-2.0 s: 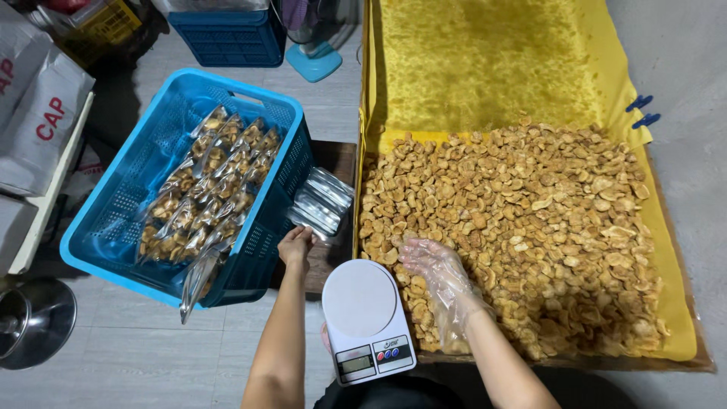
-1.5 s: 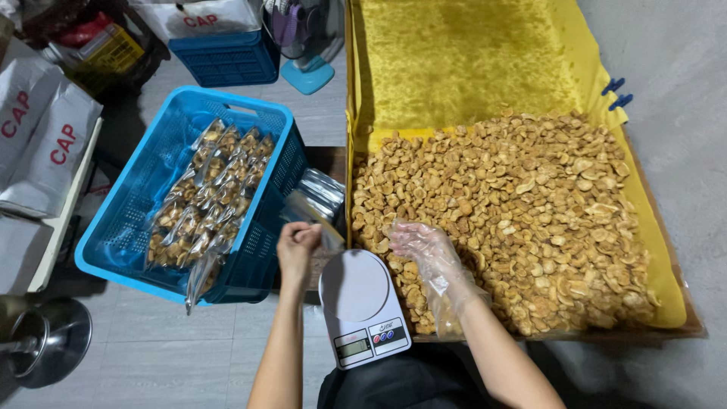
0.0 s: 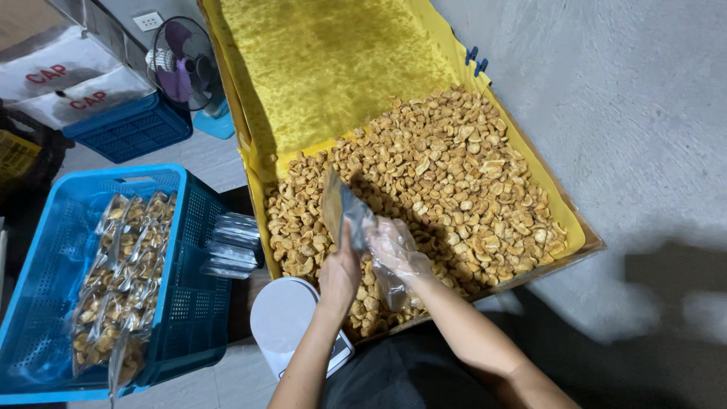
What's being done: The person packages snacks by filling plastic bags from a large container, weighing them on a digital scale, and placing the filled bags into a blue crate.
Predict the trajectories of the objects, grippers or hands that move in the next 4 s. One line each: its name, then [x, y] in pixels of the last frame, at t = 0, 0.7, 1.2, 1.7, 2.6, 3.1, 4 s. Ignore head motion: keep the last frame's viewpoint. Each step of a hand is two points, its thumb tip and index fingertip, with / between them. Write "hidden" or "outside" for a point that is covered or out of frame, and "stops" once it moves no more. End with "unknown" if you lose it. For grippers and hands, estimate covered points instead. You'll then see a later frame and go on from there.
clear and silver plastic pouch: [345, 212] [352, 224] [357, 229] [363, 220] [364, 219] [345, 236] [346, 226]
left hand: [344, 261]/[349, 221] [294, 231]/[289, 217] [315, 223]/[316, 227] [308, 223]/[316, 227] [338, 235]/[359, 210] [328, 247]/[340, 214] [332, 243]/[333, 212]
right hand: [368, 227]/[365, 232] [394, 221]/[385, 213] [392, 232]/[387, 235] [405, 217]/[411, 224] [378, 223]/[372, 203] [444, 227]/[475, 201] [418, 221]/[421, 197]

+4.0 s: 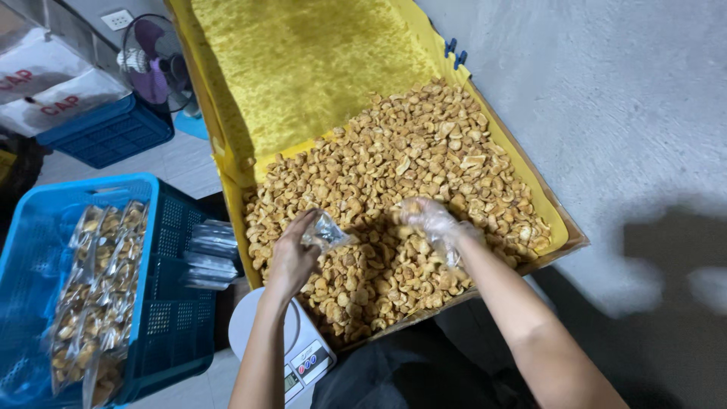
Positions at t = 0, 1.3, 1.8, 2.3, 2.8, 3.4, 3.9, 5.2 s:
clear and silver plastic pouch: [326, 233] [324, 240] [312, 245] [322, 239] [361, 226] [349, 229] [307, 250] [348, 222]
handful of golden snack pieces: hidden hidden hidden [418, 208] [343, 186] hidden hidden hidden
left hand: [312, 252]/[312, 219] [314, 250]/[311, 212] [300, 261]/[294, 228] [304, 255]/[301, 219] [345, 226]/[337, 194] [334, 230]/[340, 199] [292, 248]/[291, 217] [330, 227]/[326, 193]
right hand: [401, 223]/[403, 197] [428, 195]/[434, 183] [408, 205]/[424, 170] [413, 218]/[406, 201] [345, 212]/[333, 187] [383, 149]/[368, 144] [382, 247]/[392, 208] [333, 188]/[329, 165]

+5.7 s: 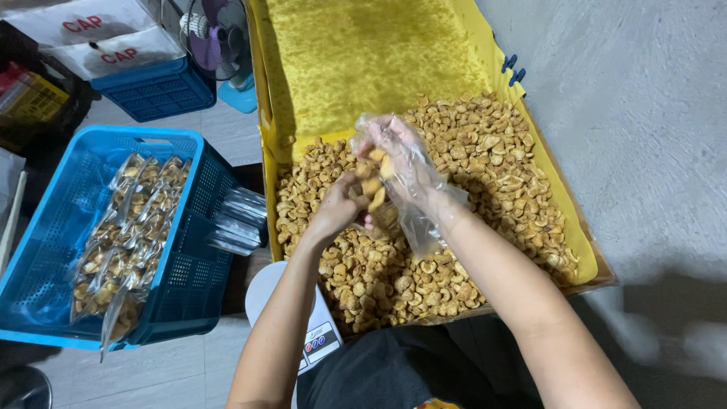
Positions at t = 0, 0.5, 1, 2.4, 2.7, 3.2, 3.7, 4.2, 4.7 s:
clear and silver plastic pouch: [381, 211] [372, 209] [349, 225] [380, 224] [368, 223] [355, 224] [368, 217] [377, 221] [326, 225]
handful of golden snack pieces: hidden hidden hidden hidden hidden [419, 238] [418, 195] [363, 185] hidden
left hand: [366, 204]/[365, 173] [355, 217]/[365, 183] [332, 223]/[343, 198] [357, 208]/[364, 191] [345, 220]/[361, 189] [335, 234]/[352, 196] [351, 221]/[364, 186] [355, 212]/[362, 184] [311, 228]/[321, 202]
right hand: [373, 131]/[363, 125] [442, 128]/[428, 125] [410, 251]/[422, 224] [348, 180]/[342, 168] [404, 224]/[413, 201] [414, 253]/[404, 237] [411, 201]/[400, 190] [356, 196]/[340, 172] [373, 211]/[364, 197]

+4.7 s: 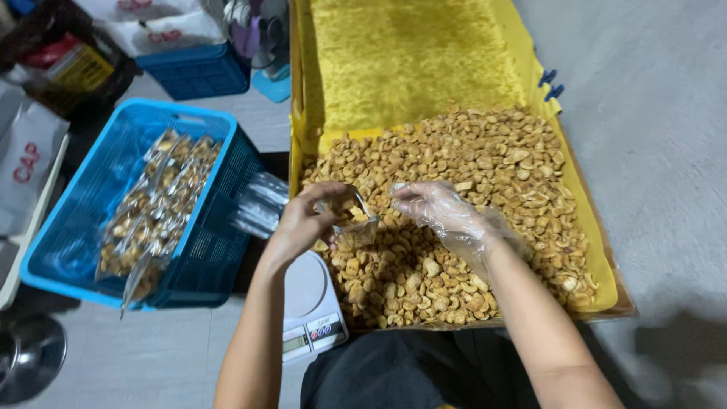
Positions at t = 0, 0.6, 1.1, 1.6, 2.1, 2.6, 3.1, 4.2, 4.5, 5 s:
clear and silver plastic pouch: [352, 216] [256, 270] [245, 277] [258, 274] [294, 213] [347, 176] [352, 170] [339, 307] [337, 302] [331, 313]
left hand: [337, 217]/[349, 193] [231, 279]/[228, 248] [200, 300]/[197, 285] [256, 299]/[228, 252] [257, 169]/[251, 173] [334, 157]/[317, 132] [336, 181]/[320, 148] [329, 247]/[319, 241] [306, 248]/[304, 227] [326, 243]/[316, 233]
right hand: [399, 209]/[390, 194] [335, 251]/[328, 242] [341, 248]/[336, 239] [345, 252]/[341, 244] [347, 245]/[337, 248] [385, 218]/[368, 203] [388, 214]/[373, 201] [336, 249]/[342, 243] [332, 235]/[324, 230] [331, 236]/[328, 240]

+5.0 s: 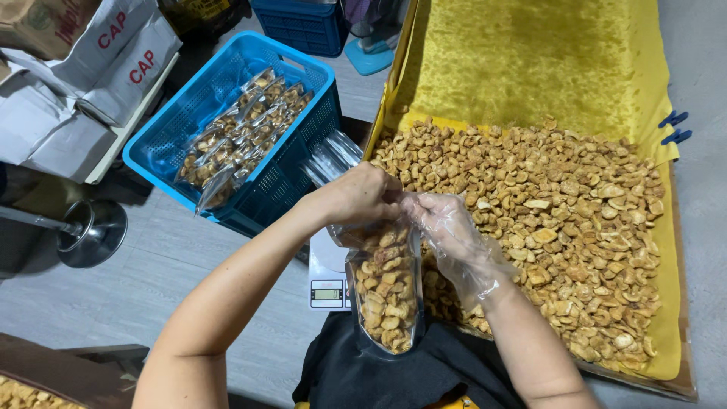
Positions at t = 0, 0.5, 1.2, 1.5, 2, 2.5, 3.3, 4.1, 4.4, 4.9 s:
clear and silver plastic pouch: [384, 278] [380, 273] [318, 195] [239, 112] [235, 131] [238, 132] [248, 137] [252, 141] [252, 141] [280, 123]
left hand: [400, 211]/[391, 199] [336, 223]/[330, 217] [283, 156]/[301, 149] [220, 100]/[233, 77] [221, 141]/[222, 117] [253, 171]/[232, 133] [245, 144]/[236, 130] [317, 180]/[318, 180] [313, 173]/[314, 178] [272, 105]/[275, 102]
right hand: [405, 206]/[399, 210] [408, 213]/[401, 208] [312, 141]/[308, 134] [259, 71]/[231, 59] [251, 126]/[234, 117] [289, 134]/[264, 107] [374, 170]/[384, 159] [324, 171]/[326, 159] [331, 165]/[332, 154] [323, 159]/[322, 150]

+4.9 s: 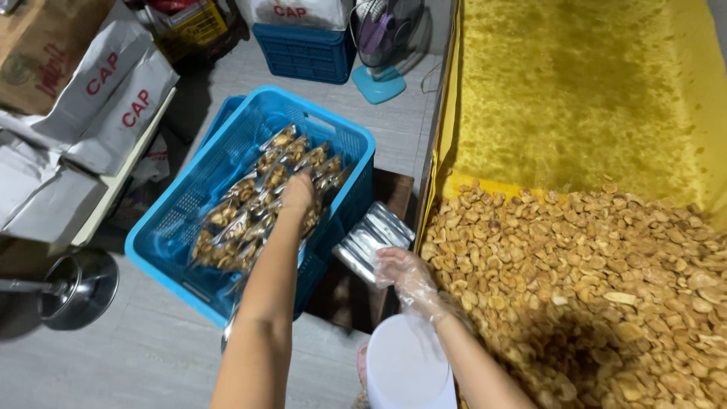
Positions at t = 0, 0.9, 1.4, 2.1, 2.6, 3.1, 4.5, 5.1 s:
clear and silver plastic pouch: [312, 199] [324, 163] [355, 148] [363, 157] [355, 156] stops
clear and silver plastic pouch: hidden hidden hidden hidden [356, 276] [372, 268] [564, 323] [584, 341]
left hand: [306, 181]/[307, 175] [308, 172]/[309, 164] [344, 165]/[347, 144] [348, 181]/[345, 157] [350, 277]/[333, 274] [366, 268]/[366, 264] [559, 363]/[566, 353] [576, 377]/[577, 324]
right hand: [381, 267]/[378, 253] [337, 153]/[342, 115] [371, 124]/[367, 117] [387, 140]/[386, 126] [401, 240]/[397, 230] [481, 294]/[472, 279] [552, 352]/[546, 354] [581, 336]/[566, 342]

